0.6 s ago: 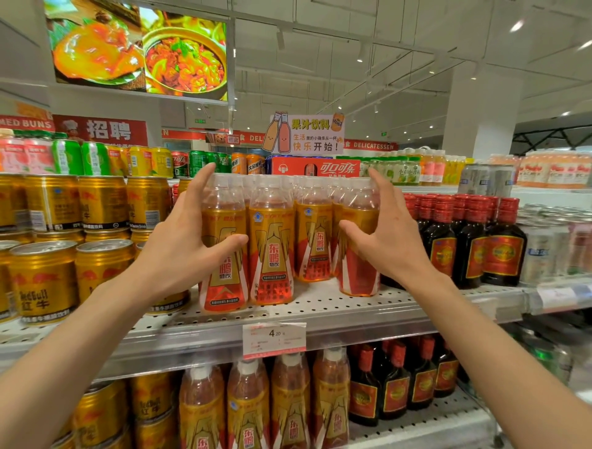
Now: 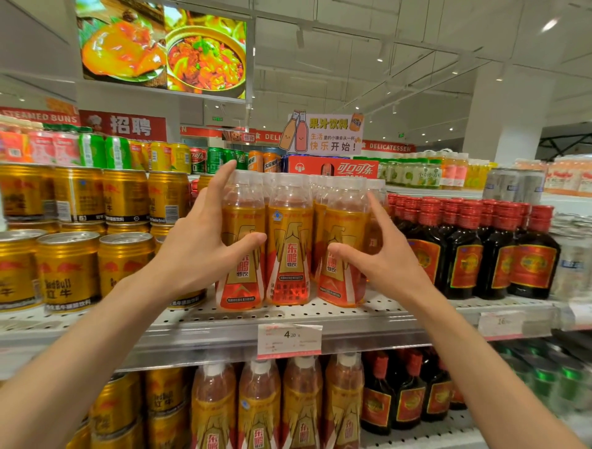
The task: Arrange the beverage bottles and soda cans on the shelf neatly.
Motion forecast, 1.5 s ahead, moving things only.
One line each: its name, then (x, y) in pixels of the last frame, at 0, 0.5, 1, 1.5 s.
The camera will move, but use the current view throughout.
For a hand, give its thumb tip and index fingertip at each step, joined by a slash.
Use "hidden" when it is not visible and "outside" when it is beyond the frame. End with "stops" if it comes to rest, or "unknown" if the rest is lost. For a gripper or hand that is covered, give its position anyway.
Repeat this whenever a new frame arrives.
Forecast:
amber energy drink bottle with clear cap: (241, 242) (245, 241) (249, 241) (255, 238)
left hand: (268, 234)/(236, 153) (274, 245)/(217, 179) (268, 249)/(237, 217) (273, 255)/(218, 210)
right hand: (330, 246)/(368, 188) (327, 252)/(363, 216) (328, 249)/(367, 216) (332, 249)/(374, 215)

